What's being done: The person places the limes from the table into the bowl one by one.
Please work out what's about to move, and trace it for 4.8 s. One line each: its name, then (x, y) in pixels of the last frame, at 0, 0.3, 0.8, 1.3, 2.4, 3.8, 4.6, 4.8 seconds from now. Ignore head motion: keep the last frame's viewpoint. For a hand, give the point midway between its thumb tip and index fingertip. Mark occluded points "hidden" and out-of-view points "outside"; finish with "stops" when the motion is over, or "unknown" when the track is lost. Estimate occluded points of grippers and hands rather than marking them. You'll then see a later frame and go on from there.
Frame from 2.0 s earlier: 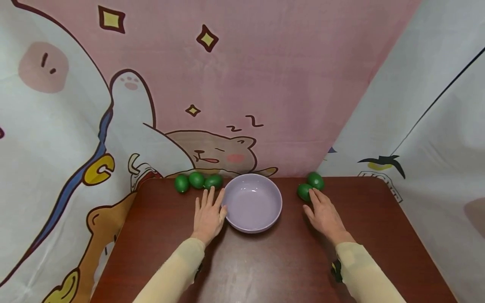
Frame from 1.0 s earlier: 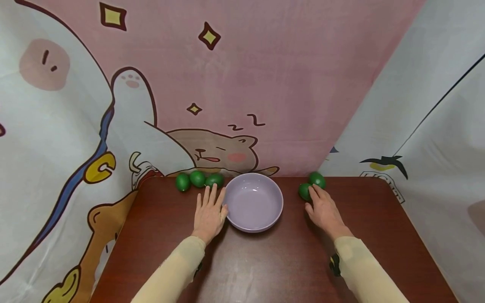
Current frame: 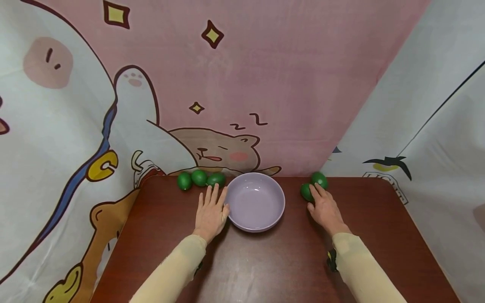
green lime: (308, 192) (309, 193) (307, 195) (306, 199) (304, 201) (293, 197) (286, 197) (284, 198)
right hand: (316, 194) (316, 194) (313, 197) (314, 200) (311, 202) (300, 197) (293, 197) (290, 197)

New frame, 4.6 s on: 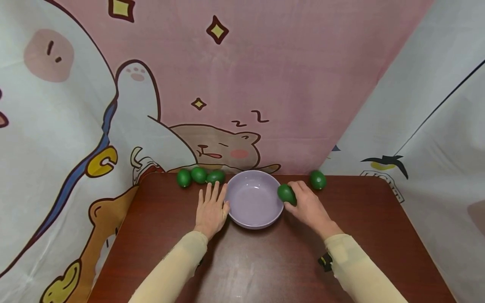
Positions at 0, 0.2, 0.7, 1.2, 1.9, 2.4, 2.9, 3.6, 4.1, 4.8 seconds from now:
green lime: (286, 194) (284, 195) (278, 198) (273, 200) (269, 203) (267, 206) (264, 208) (262, 210) stops
right hand: (293, 194) (290, 195) (283, 198) (278, 201) (273, 203) (270, 206) (267, 209) stops

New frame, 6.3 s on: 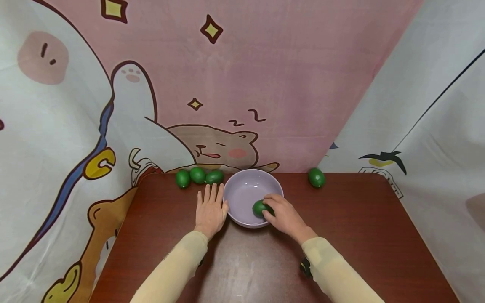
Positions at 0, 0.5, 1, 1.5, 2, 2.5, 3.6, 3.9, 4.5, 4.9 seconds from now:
green lime: (262, 209) (262, 198) (262, 191) stops
right hand: (268, 207) (275, 203) (280, 200) (287, 196) (294, 191) (301, 189) (314, 186) (317, 185) (319, 182) (322, 181)

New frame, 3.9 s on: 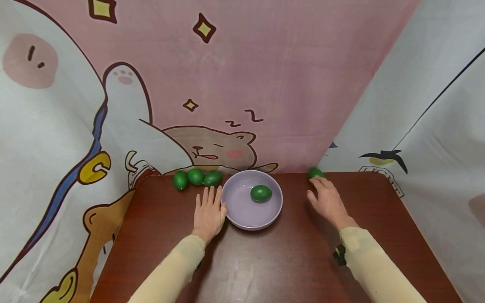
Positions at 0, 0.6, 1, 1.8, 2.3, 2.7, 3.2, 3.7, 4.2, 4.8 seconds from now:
right hand: (317, 185) (319, 182) (321, 181) (325, 177) (324, 176) (323, 176) (322, 176) (321, 176) stops

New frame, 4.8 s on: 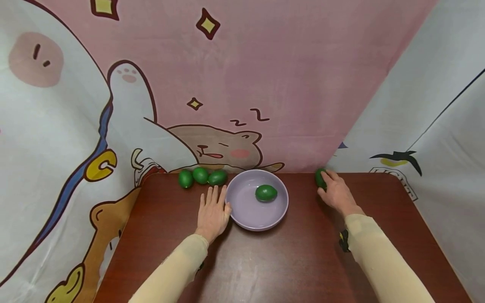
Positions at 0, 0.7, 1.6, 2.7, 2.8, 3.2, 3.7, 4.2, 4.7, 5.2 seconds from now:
green lime: (322, 178) (321, 183) (320, 189) (319, 193) (320, 195) (319, 198) (317, 199) (315, 202) (311, 198) (303, 195)
right hand: (327, 180) (326, 182) (326, 188) (325, 195) (325, 196) (324, 199) (324, 200) (321, 202) (317, 197) (308, 194)

